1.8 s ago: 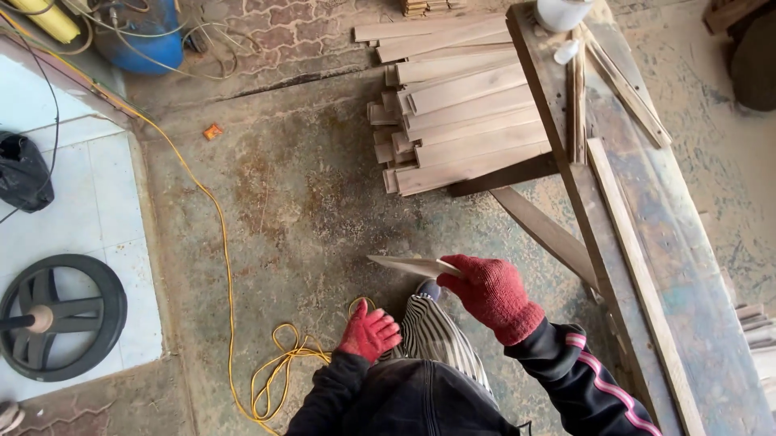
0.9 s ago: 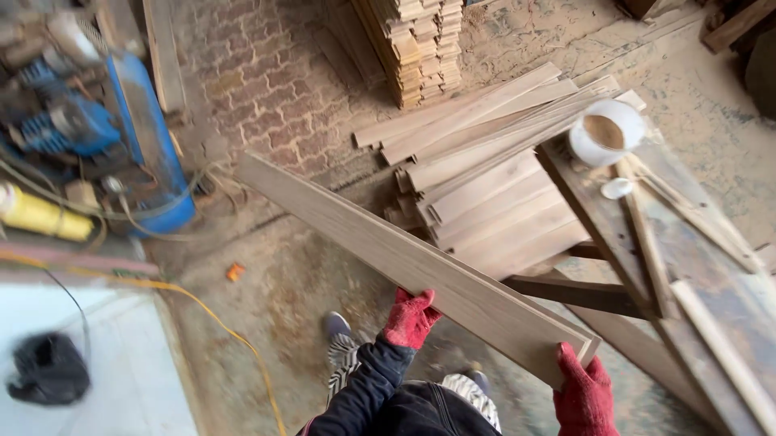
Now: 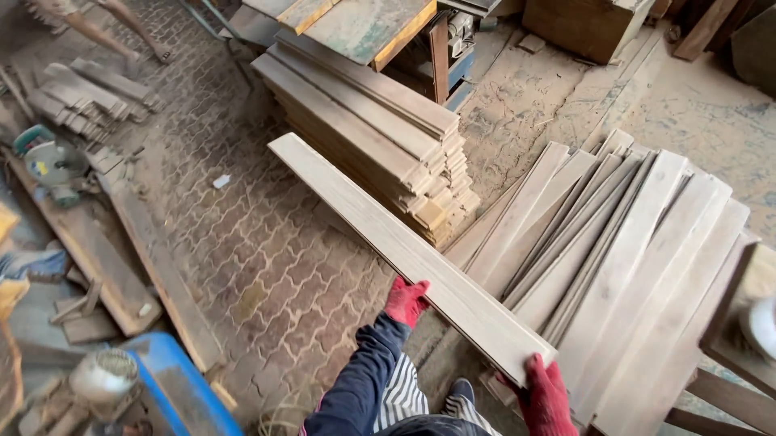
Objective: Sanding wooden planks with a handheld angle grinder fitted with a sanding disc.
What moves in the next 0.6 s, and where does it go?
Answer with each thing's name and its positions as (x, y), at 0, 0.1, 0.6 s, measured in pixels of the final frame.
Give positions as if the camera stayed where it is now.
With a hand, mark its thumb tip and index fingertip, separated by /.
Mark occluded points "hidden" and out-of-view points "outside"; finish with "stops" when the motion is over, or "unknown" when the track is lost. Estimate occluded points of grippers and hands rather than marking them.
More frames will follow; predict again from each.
single long wooden plank: (410, 254) (383, 228) (323, 156)
left hand: (423, 285)/(417, 277) (402, 259)/(396, 254) (345, 204)/(337, 197)
right hand: (535, 358)/(530, 348) (503, 320)/(501, 311) (422, 214)/(426, 220)

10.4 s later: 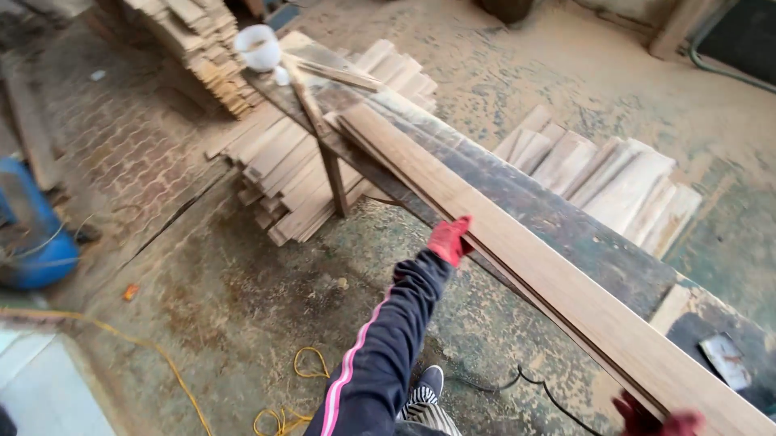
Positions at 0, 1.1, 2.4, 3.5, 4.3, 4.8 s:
small stack of long wooden planks: (533, 269) (497, 247) (463, 231) stops
teal angle grinder with sanding disc: hidden hidden outside (475, 266) (476, 263) (463, 245)
left hand: (467, 221)/(467, 227) (445, 226)/(438, 205) (545, 295)/(542, 269) (449, 254)/(471, 253) (456, 244)/(477, 250) (466, 263)/(471, 254)
right hand: (693, 409)/(669, 387) (579, 313)/(613, 309) outside (419, 307)/(452, 292) (431, 305)/(463, 286) (432, 292)/(445, 290)

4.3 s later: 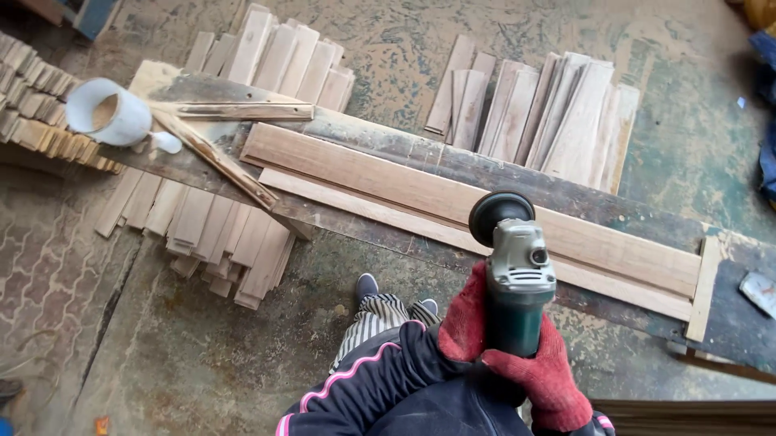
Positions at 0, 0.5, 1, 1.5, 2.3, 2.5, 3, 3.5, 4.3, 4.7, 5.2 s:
teal angle grinder with sanding disc: (517, 288) (470, 249) (432, 243) (418, 231) (315, 186) (285, 180) (298, 195) (417, 219) (434, 235) (318, 209) (271, 196)
left hand: (484, 274)/(514, 275) (489, 278)/(484, 258) (444, 270)/(441, 253) (430, 259)/(427, 245) (343, 198)/(339, 194) (321, 187)/(318, 184) (330, 204)/(326, 203) (438, 240)/(430, 230) (447, 260)/(442, 250) (334, 227)/(335, 222) (301, 212)/(302, 207)
right hand: (490, 362)/(504, 312) (460, 319)/(468, 304) (406, 299)/(422, 288) (397, 288)/(409, 277) (298, 241)/(317, 231) (266, 231)/(286, 220) (274, 248)/(299, 234) (395, 277)/(417, 268) (417, 294)/(430, 284) (294, 264)/(316, 256) (240, 248)/(267, 237)

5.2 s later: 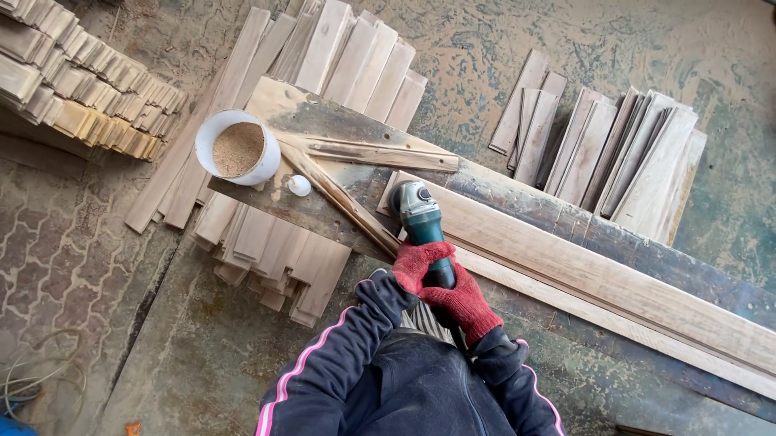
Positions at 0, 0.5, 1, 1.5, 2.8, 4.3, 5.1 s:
teal angle grinder with sanding disc: (423, 226) (436, 227) (541, 261) (499, 251) (520, 255) (459, 239) (438, 231)
left hand: (448, 245)/(436, 235) (461, 246)/(449, 235) (557, 289)/(543, 276) (518, 279)/(505, 267) (541, 284)/(526, 272) (480, 259)/(467, 249) (459, 247)/(448, 239)
right hand: (414, 293)/(431, 277) (430, 296)/(446, 279) (519, 323)/(527, 314) (487, 316)/(494, 302) (504, 319)/(509, 308) (449, 310)/(465, 297) (426, 302)/(443, 288)

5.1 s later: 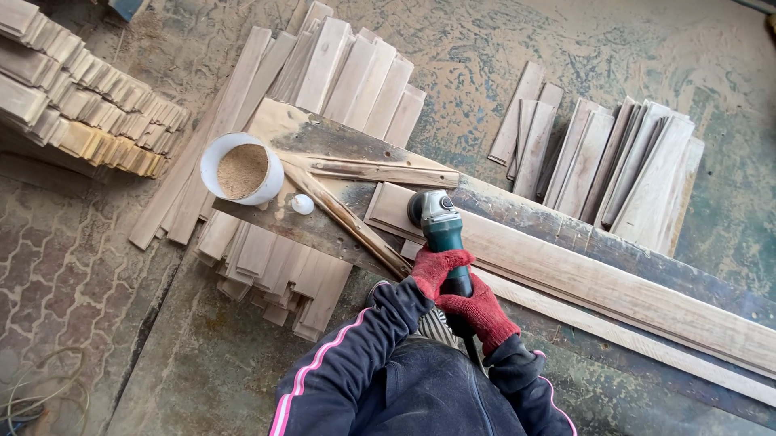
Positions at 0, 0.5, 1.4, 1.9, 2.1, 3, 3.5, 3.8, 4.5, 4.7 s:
teal angle grinder with sanding disc: (443, 235) (420, 229) (566, 291) (483, 257) (486, 259) (503, 271) (475, 261) (491, 270) (427, 240) (479, 246)
left hand: (464, 252)/(453, 244) (447, 246)/(432, 240) (580, 322)/(559, 299) (507, 280)/(488, 267) (504, 283)/(490, 274) (520, 296)/(502, 282) (497, 281)/(480, 271) (506, 292)/(488, 281) (452, 251)/(437, 246) (497, 267)/(482, 255)
right hand: (431, 305)/(448, 291) (416, 299)/(431, 276) (534, 345)/(548, 338) (469, 322)/(485, 305) (471, 325)/(488, 308) (481, 336)/(497, 322) (465, 330)/(481, 311) (475, 339)/(490, 323) (428, 310)/(442, 287) (467, 315)/(482, 299)

